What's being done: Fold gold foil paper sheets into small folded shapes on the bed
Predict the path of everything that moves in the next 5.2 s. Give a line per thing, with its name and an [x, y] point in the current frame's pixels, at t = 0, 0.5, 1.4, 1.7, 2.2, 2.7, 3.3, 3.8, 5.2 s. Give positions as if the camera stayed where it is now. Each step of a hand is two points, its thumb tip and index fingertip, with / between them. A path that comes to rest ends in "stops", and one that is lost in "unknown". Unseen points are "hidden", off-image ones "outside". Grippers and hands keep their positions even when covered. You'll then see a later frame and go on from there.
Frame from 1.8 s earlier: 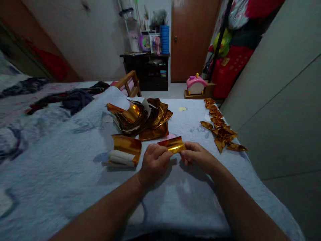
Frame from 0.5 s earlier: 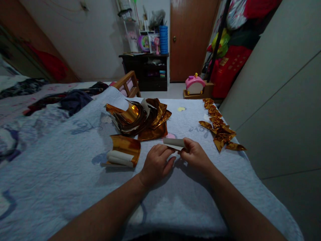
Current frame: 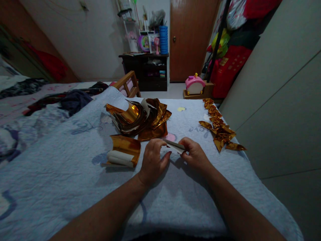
gold foil sheet with white backing: [175, 147] [176, 151] [174, 147] [175, 147] [174, 146] [175, 146] [170, 141] [172, 141] [176, 147]
left hand: [168, 151]/[167, 145] [165, 155]/[170, 153] [168, 156]/[171, 150] [168, 156]/[172, 155] [174, 154]/[172, 153] [174, 154]/[174, 143] [172, 150]/[172, 144] [171, 149]/[170, 144] [168, 149]/[171, 142]
right hand: [183, 155]/[180, 151] [178, 155]/[180, 152] [182, 151]/[179, 148] [180, 148]/[181, 134] [175, 157]/[174, 138] [175, 156]/[173, 149] [177, 151]/[176, 141] [176, 151]/[176, 148] [185, 151]/[181, 149]

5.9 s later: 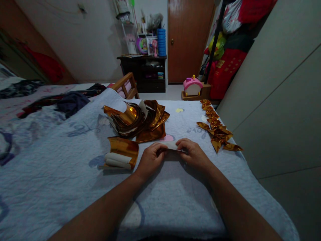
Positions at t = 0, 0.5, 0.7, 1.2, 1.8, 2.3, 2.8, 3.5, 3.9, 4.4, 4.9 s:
left hand: [165, 152]/[169, 150] [160, 158]/[169, 152] [161, 160]/[170, 156] [168, 155]/[169, 159] [165, 156]/[165, 158] [164, 155]/[165, 154] [164, 156]/[162, 154] [164, 155]/[163, 155] [166, 152]/[164, 140] [167, 147]/[169, 143] [167, 149]/[167, 146]
right hand: [182, 155]/[178, 154] [183, 157]/[177, 156] [182, 160]/[177, 158] [176, 154]/[176, 160] [177, 154]/[179, 155] [179, 154]/[180, 153] [177, 154]/[180, 151] [179, 153]/[180, 153] [179, 149]/[183, 151] [176, 149]/[176, 147] [174, 150]/[171, 147]

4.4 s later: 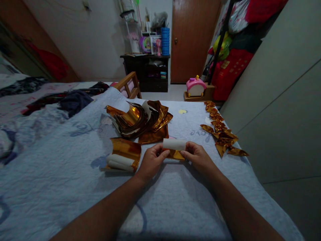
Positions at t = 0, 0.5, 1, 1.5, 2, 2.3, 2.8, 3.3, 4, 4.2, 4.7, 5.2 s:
left hand: [171, 150]/[173, 146] [170, 152]/[170, 149] [168, 152]/[170, 148] [166, 146]/[166, 145] [166, 145]/[165, 144] [169, 148]/[167, 144] [169, 149]/[168, 145] [170, 149]/[166, 144] [170, 150]/[167, 146] [170, 149]/[169, 145] [170, 149]/[169, 148] [166, 152]/[166, 144]
right hand: [180, 153]/[180, 150] [178, 154]/[174, 150] [177, 155]/[175, 153] [178, 153]/[181, 145] [177, 155]/[180, 153] [179, 154]/[182, 155] [179, 154]/[181, 154] [176, 154]/[176, 150] [178, 151]/[177, 153] [179, 151]/[176, 152] [180, 151]/[177, 152] [183, 151]/[183, 158]

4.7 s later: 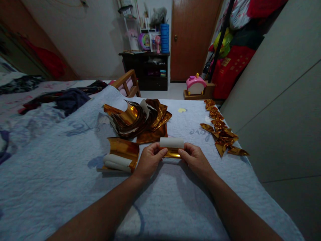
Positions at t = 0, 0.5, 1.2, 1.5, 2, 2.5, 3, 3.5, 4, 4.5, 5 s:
gold foil sheet with white backing: [172, 148] [172, 151] [174, 154] [174, 155] [174, 154] [176, 154] [175, 153] [175, 153] [173, 150] [174, 148] [172, 148]
left hand: [169, 149]/[168, 148] [165, 152]/[164, 144] [169, 158]/[173, 161] [170, 158]/[171, 158] [167, 160]/[171, 159] [167, 159]/[171, 159] [167, 159]/[172, 159] [167, 159]/[168, 158] [172, 155]/[171, 146] [173, 154]/[174, 151] [172, 154]/[172, 146]
right hand: [179, 151]/[175, 152] [182, 151]/[182, 157] [182, 152]/[179, 155] [179, 153]/[179, 155] [170, 158]/[178, 155] [179, 157]/[182, 149] [182, 154]/[184, 152] [183, 153]/[183, 153] [182, 152]/[187, 152] [173, 159]/[174, 157] [177, 158]/[179, 160]

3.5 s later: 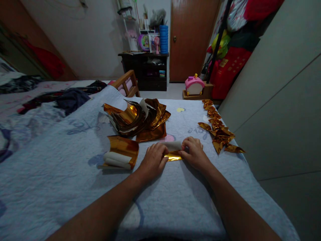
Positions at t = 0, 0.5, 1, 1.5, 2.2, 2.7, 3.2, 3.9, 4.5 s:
gold foil sheet with white backing: [174, 151] [172, 147] [173, 146] [170, 145] [169, 145] [170, 146] [169, 153] [171, 154] [172, 154]
left hand: [166, 157]/[167, 156] [170, 153]/[169, 144] [172, 151]/[172, 149] [171, 152]/[171, 144] [167, 146]/[167, 146] [168, 144]/[165, 143] [166, 150]/[167, 142] [168, 165]/[172, 162] [171, 161]/[172, 162]
right hand: [181, 151]/[182, 151] [180, 149]/[185, 149] [172, 156]/[172, 154] [175, 155]/[177, 157] [182, 153]/[173, 140] [179, 151]/[175, 152] [174, 160]/[173, 162] [175, 159]/[172, 163] [180, 158]/[175, 157]

